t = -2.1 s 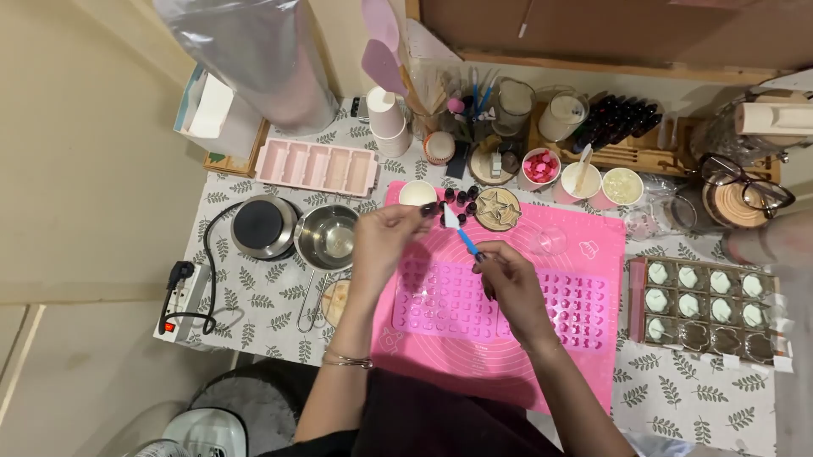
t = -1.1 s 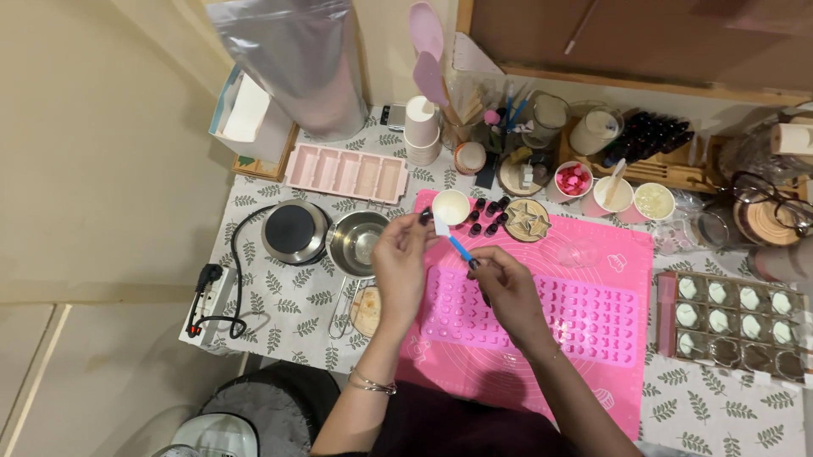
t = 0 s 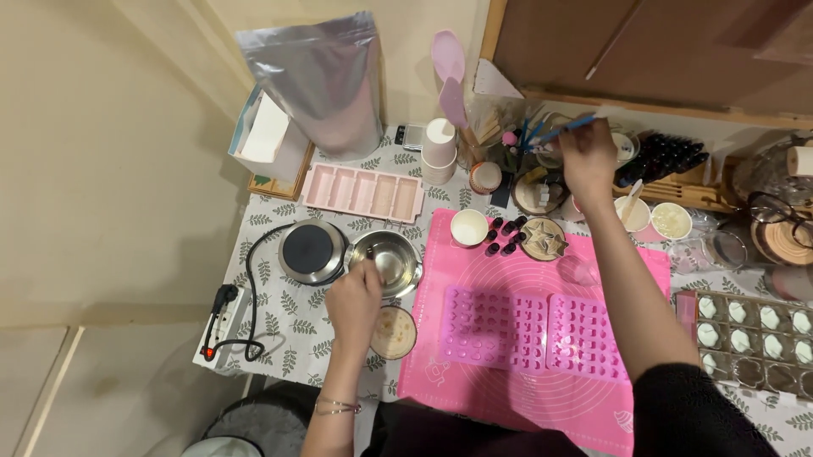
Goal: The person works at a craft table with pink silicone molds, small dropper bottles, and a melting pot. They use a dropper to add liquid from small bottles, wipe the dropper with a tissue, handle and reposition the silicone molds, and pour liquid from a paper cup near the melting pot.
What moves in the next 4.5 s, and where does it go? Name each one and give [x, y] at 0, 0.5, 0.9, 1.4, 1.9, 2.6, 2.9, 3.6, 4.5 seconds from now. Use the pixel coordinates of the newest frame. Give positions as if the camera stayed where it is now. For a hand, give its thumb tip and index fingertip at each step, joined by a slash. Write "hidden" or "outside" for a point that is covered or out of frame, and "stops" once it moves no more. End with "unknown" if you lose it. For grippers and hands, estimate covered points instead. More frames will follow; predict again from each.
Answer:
small blue-handled spatula: [567, 127] [529, 133] hidden hidden hidden hidden hidden hidden hidden
pink dropper bulb: [509, 138] [509, 138] [509, 146] [577, 179] [470, 273] [584, 332] [605, 355] [604, 366] [583, 358]
left hand: [371, 264]/[376, 277] [374, 266]/[377, 273] [377, 265]/[378, 261] [373, 255]/[395, 284] [458, 292]/[457, 259] [588, 359]/[578, 291] [597, 387]/[596, 310] [599, 409]/[595, 334] [572, 387]/[570, 311]
right hand: [568, 133]/[576, 127] [535, 143]/[547, 128] [508, 153]/[512, 143] [589, 185]/[580, 176] [471, 270]/[452, 274] [595, 300]/[550, 288] [605, 311]/[587, 305] [617, 311]/[592, 320] [585, 314]/[560, 305]

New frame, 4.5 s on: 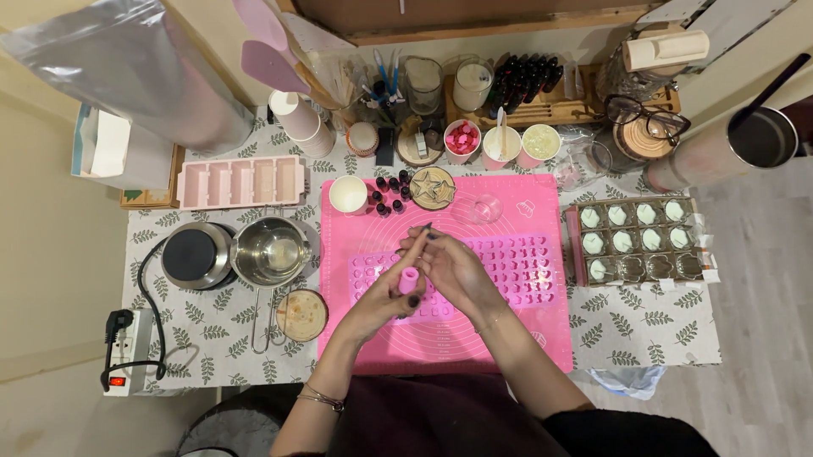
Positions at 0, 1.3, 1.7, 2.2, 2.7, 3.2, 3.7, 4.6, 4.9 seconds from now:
pink dropper bulb: [409, 279] [334, 262] [357, 259] [350, 270] [276, 325] [249, 359] [287, 339] [373, 260] [397, 238]
translucent dropper tube: hidden hidden [569, 172] [418, 232] [342, 291] [290, 343] [312, 340] [424, 255] [414, 230]
left hand: [425, 306]/[423, 235] [324, 253]/[349, 240] [368, 264]/[357, 222] [347, 277]/[364, 267] [247, 318]/[290, 320] [213, 345]/[245, 352] [249, 331]/[283, 322] [342, 271]/[371, 284] [392, 245]/[405, 219]
right hand: [435, 234]/[413, 231] [566, 166]/[566, 175] [589, 194]/[574, 182] [435, 269]/[417, 242] [362, 323]/[335, 302] [317, 366]/[285, 371] [287, 359]/[292, 326] [412, 275]/[404, 271] [405, 245]/[395, 246]

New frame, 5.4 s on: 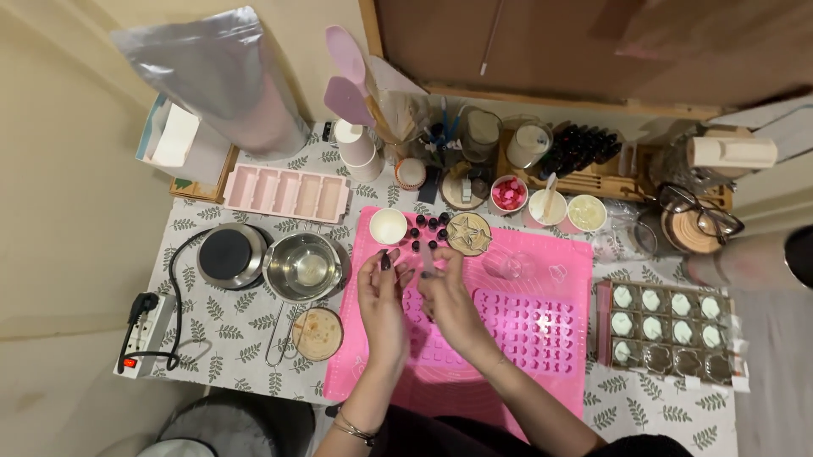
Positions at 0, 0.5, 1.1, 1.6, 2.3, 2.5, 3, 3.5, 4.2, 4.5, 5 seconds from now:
pink dropper bulb: hidden hidden hidden [368, 257] [304, 309] [292, 317] [256, 342] [241, 351] [237, 354] [231, 378] [228, 381]
translucent dropper tube: [427, 259] [405, 225] [385, 215] [365, 220] [306, 261] [294, 276] [284, 318] [272, 329] [272, 315] [273, 349] [275, 348]
thin silver craft tool: hidden hidden [447, 137] [502, 223] [404, 293] [376, 301] [356, 317] [350, 326] [463, 290] [432, 312] [359, 323]
left hand: [389, 268]/[388, 250] [400, 229]/[411, 216] [376, 223]/[385, 207] [358, 230]/[367, 207] [291, 269]/[312, 238] [290, 287]/[307, 256] [274, 329]/[295, 296] [267, 345]/[289, 320] [260, 348]/[285, 310] [268, 366]/[266, 332] [265, 371]/[264, 337]
right hand: [426, 282]/[431, 256] [447, 199]/[435, 203] [447, 143]/[447, 133] [541, 238]/[532, 230] [444, 317]/[437, 298] [414, 322]/[407, 303] [373, 338]/[367, 318] [362, 348]/[359, 324] [492, 326]/[493, 333] [467, 327]/[463, 327] [384, 334]/[394, 329]

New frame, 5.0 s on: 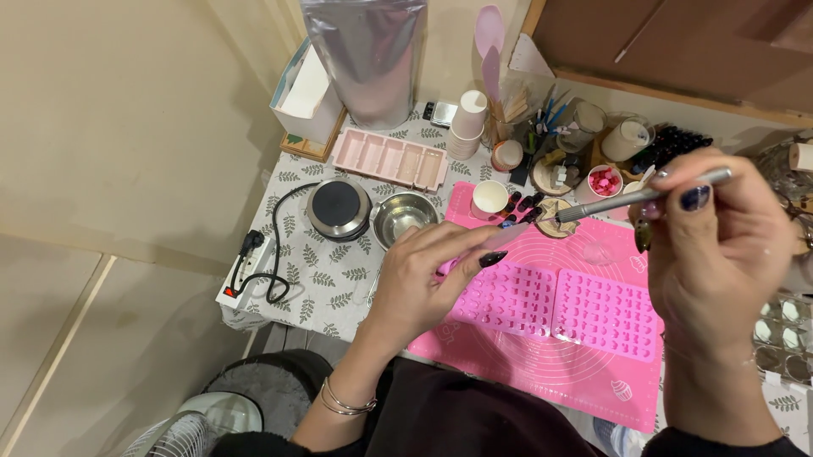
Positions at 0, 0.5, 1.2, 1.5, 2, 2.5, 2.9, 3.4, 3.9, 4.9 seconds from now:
pink dropper bulb: [446, 267] [443, 272] [445, 272] [444, 273] [420, 271] [429, 306] [401, 318] [367, 334] [409, 299] hidden
translucent dropper tube: [498, 240] [498, 252] [507, 248] [503, 243] [466, 242] [460, 280] [495, 291] [388, 296] [423, 252] hidden
thin silver craft tool: [638, 197] [598, 197] [603, 201] [609, 205] [610, 215] [577, 222] [565, 238] [555, 243] [548, 260] [691, 258]
left hand: [480, 262]/[491, 229] [473, 268]/[486, 243] [485, 269]/[492, 242] [486, 263]/[486, 234] [467, 258]/[459, 235] [468, 286]/[466, 248] [490, 299]/[481, 237] [408, 319]/[391, 252] [458, 284]/[458, 256] [614, 234]/[614, 204]
right hand: [690, 192]/[675, 201] [635, 174]/[618, 174] [647, 164]/[629, 180] [659, 182]/[637, 200] [662, 208]/[641, 219] [624, 216]/[609, 229] [616, 235]/[599, 240] [611, 235]/[596, 250] [603, 251]/[584, 255] [691, 269]/[701, 260]

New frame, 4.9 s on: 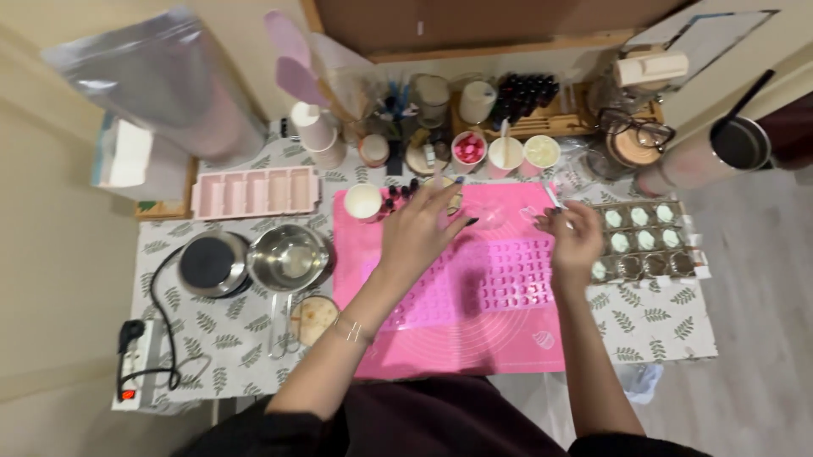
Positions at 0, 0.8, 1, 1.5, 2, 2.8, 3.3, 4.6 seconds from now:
translucent dropper tube: hidden hidden hidden hidden hidden [479, 173] [426, 224] [377, 300]
thin silver craft tool: [556, 203] [532, 183] [531, 182] [539, 184] [537, 191] [541, 188] [490, 203] [461, 210]
left hand: [465, 216]/[455, 186] [501, 179]/[484, 166] [500, 178]/[484, 166] [501, 178]/[484, 168] [502, 178]/[485, 165] [486, 190]/[471, 154] [416, 232]/[445, 222] [370, 315]/[392, 291]
right hand: [558, 214]/[565, 202] [535, 200]/[535, 185] [536, 202]/[535, 186] [550, 192]/[544, 186] [552, 199]/[543, 196] [560, 197]/[549, 194] [520, 218]/[504, 209] [487, 223]/[464, 225]

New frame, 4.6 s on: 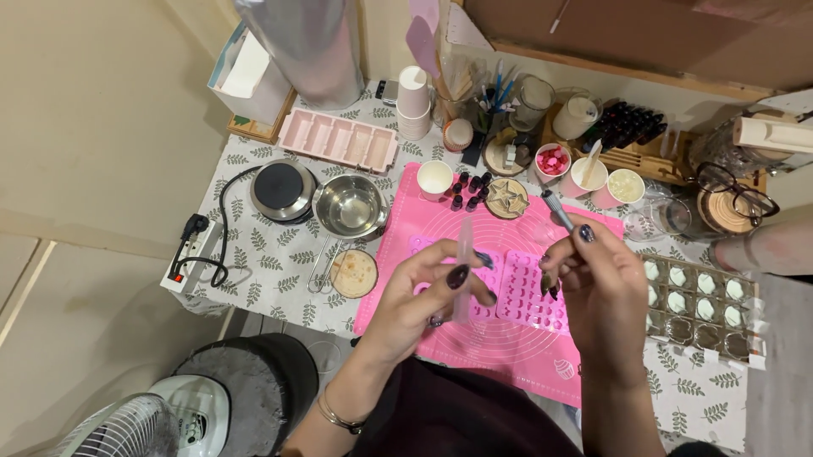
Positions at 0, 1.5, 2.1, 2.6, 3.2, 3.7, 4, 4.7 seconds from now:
thin silver craft tool: [561, 215] [601, 239] [632, 256] [549, 206] [387, 188] [356, 174] [349, 165] [330, 156]
left hand: [456, 277]/[478, 265] [476, 238]/[479, 229] [456, 233]/[437, 218] [258, 149]/[275, 170] [246, 93]/[238, 82] [249, 88]/[243, 75] [248, 90]/[240, 75] [248, 95]/[235, 77]
right hand: [585, 234]/[560, 230] [602, 247]/[606, 237] [632, 265]/[635, 251] [553, 216]/[551, 199] [395, 202]/[395, 189] [365, 187]/[364, 172] [360, 182]/[359, 167] [341, 171]/[339, 158]

